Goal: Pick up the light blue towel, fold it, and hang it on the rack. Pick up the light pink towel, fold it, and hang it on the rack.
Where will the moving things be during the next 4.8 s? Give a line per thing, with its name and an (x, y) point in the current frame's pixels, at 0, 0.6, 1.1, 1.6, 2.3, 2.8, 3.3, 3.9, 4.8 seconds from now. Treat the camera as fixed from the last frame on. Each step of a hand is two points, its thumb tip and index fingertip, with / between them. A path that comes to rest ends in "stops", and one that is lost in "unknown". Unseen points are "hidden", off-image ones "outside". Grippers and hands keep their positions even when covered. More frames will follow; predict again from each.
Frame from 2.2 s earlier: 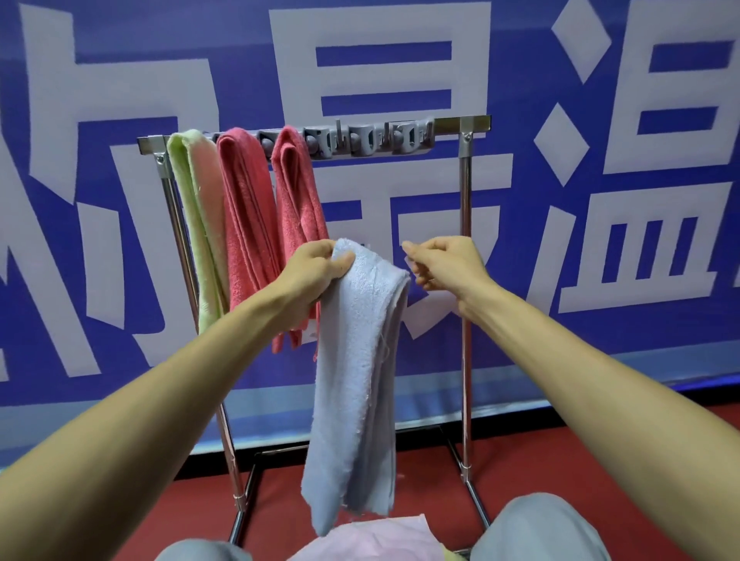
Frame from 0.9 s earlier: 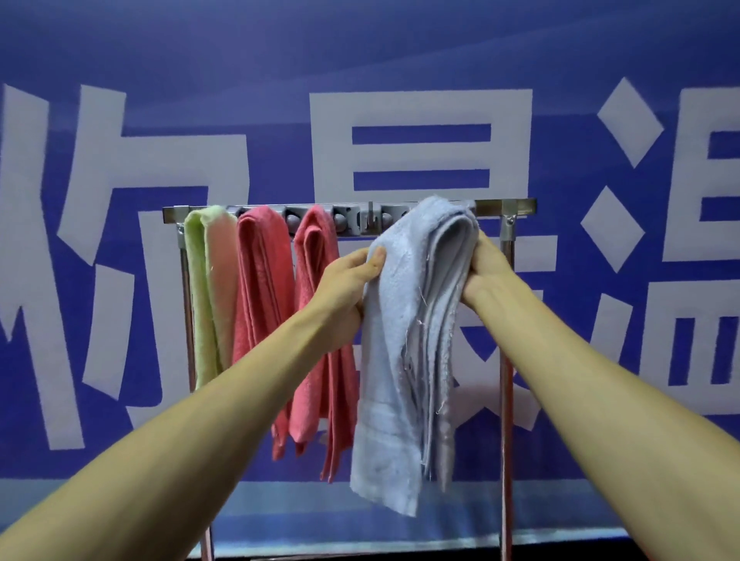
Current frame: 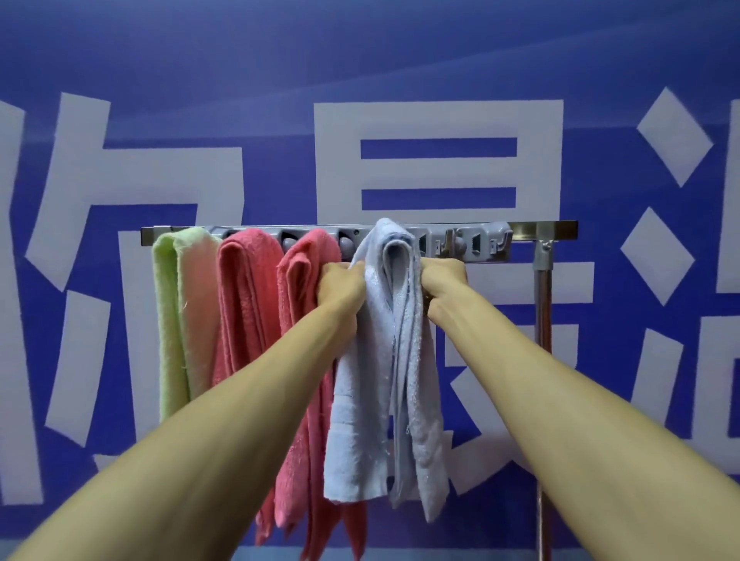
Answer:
light blue towel: (384, 364) (379, 505) stops
left hand: (362, 264)/(369, 280) (339, 288)/(352, 277) (413, 524)/(438, 547) outside outside outside outside outside outside
right hand: (399, 271)/(405, 270) (444, 313)/(439, 309) (464, 509)/(454, 497) outside outside outside outside outside outside

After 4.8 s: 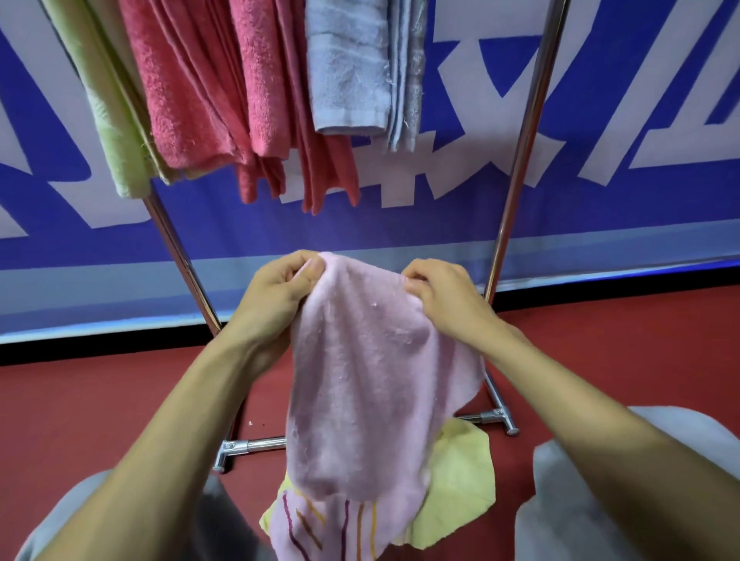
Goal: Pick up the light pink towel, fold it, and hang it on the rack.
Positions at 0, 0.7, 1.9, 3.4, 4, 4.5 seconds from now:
light pink striped towel: (364, 399) (298, 384) (358, 429) (395, 404) (379, 396) (371, 392)
left hand: (324, 258)/(338, 277) (244, 252)/(254, 247) (367, 315)/(372, 310) (356, 334)/(336, 335) (335, 298)/(330, 281) (314, 236)/(320, 246)
right hand: (409, 281)/(404, 286) (414, 350)/(427, 342) (373, 308)/(370, 311) (433, 259)/(419, 268) (455, 254)/(431, 252) (447, 239)/(438, 233)

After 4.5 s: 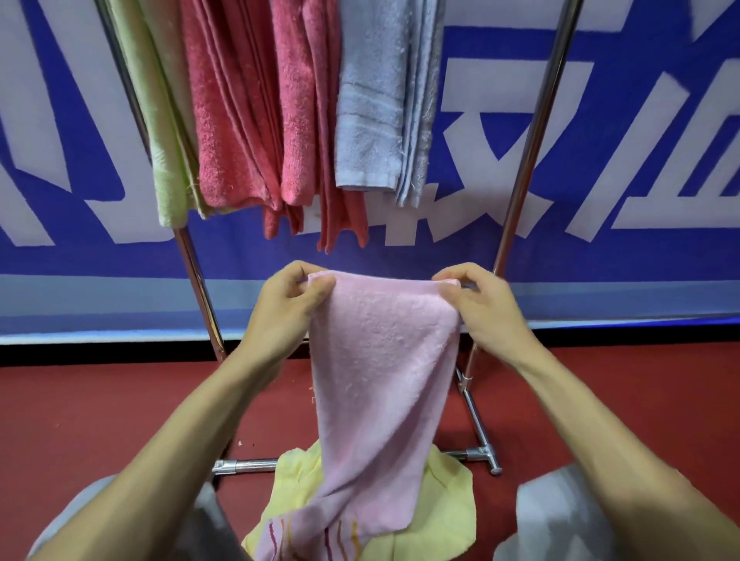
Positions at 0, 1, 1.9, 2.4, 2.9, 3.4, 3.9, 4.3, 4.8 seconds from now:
light pink striped towel: (376, 411) (379, 167) (403, 324) (386, 402) (367, 399) (369, 419) (374, 419) (378, 412) (384, 412)
left hand: (328, 276)/(333, 284) outside (338, 84)/(345, 67) (342, 296)/(348, 303) (325, 310)/(333, 314) (359, 326)/(364, 324) (352, 334)/(363, 322) (364, 342)/(343, 312) (375, 335)/(374, 339)
right hand: (442, 286)/(434, 281) outside (504, 97)/(485, 113) (441, 297)/(436, 302) (408, 303)/(398, 305) (383, 323)/(369, 331) (370, 321)/(366, 333) (395, 325)/(382, 327) (404, 318)/(394, 319)

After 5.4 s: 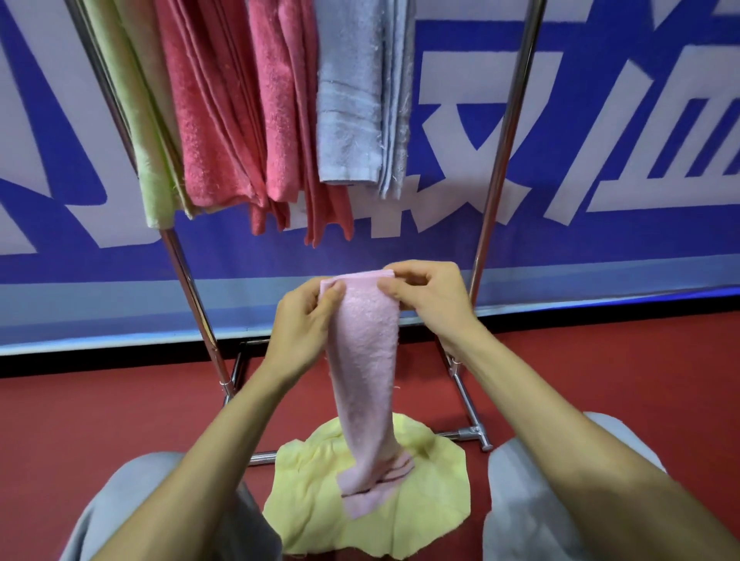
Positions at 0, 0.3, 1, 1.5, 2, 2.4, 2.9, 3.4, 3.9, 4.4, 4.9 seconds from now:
light pink striped towel: (365, 387) (371, 339) (393, 163) (364, 181) (352, 231) (366, 251) (389, 289) (414, 287) (398, 248) (363, 264) (375, 275)
left hand: (342, 278)/(356, 287) (337, 167)/(354, 175) outside outside outside outside (290, 81)/(371, 177) (400, 98)/(405, 116) outside/(366, 18) (310, 13)/(310, 45) (303, 45)/(319, 86)
right hand: (379, 284)/(379, 272) (384, 161)/(384, 155) outside outside (381, 68)/(362, 75) (381, 92)/(369, 97) (398, 57)/(395, 53) (451, 43)/(431, 58) outside/(379, 119) (382, 109)/(381, 124) (384, 83)/(380, 114)

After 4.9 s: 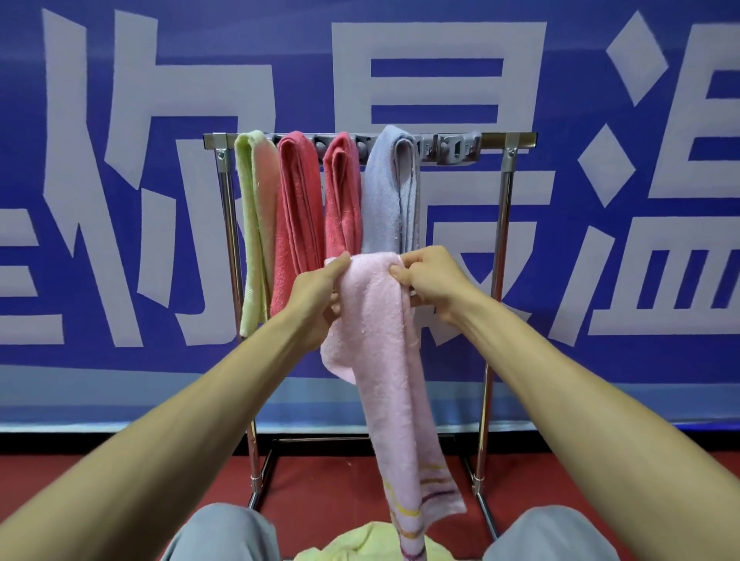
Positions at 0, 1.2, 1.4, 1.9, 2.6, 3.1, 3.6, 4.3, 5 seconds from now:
light pink striped towel: (385, 376) (369, 394) (395, 387) (421, 374) (443, 314) (448, 317) (444, 246) (413, 256) (436, 256)
left hand: (353, 256)/(359, 271) (382, 263)/(380, 273) (389, 276)/(392, 290) (436, 264)/(443, 273) (453, 237)/(451, 244) (476, 226)/(482, 232) (454, 144)/(466, 146) (423, 155)/(426, 171) (398, 245)/(413, 229)
right hand: (393, 270)/(392, 283) (396, 278)/(393, 286) (407, 266)/(406, 271) (472, 260)/(478, 285) (476, 240)/(445, 247) (498, 174)/(498, 183) (470, 134)/(473, 131) (436, 170)/(439, 173) (458, 244)/(452, 242)

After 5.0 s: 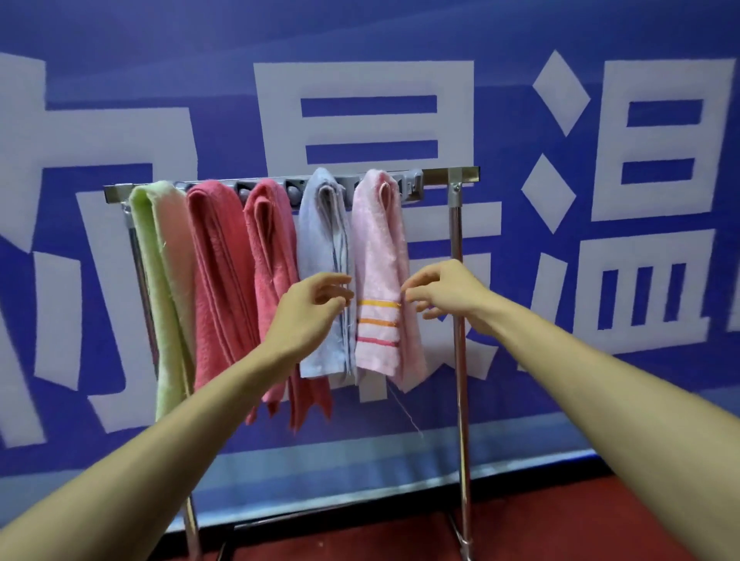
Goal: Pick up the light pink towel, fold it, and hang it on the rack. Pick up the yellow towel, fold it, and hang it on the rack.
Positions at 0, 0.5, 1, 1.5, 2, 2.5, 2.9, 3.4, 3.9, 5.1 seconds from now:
left hand: (338, 305)/(354, 284) (343, 549)/(351, 548) outside outside outside/(382, 555) (335, 535)/(335, 500) (369, 557)/(361, 552) (357, 549)/(346, 550) (338, 530)/(339, 545) (272, 486)/(274, 490)
right hand: (408, 296)/(402, 294) (402, 504)/(401, 508) outside outside outside (366, 502)/(357, 512) (373, 498)/(366, 508) (371, 525)/(369, 521) (407, 439)/(399, 442) (404, 526)/(424, 534)

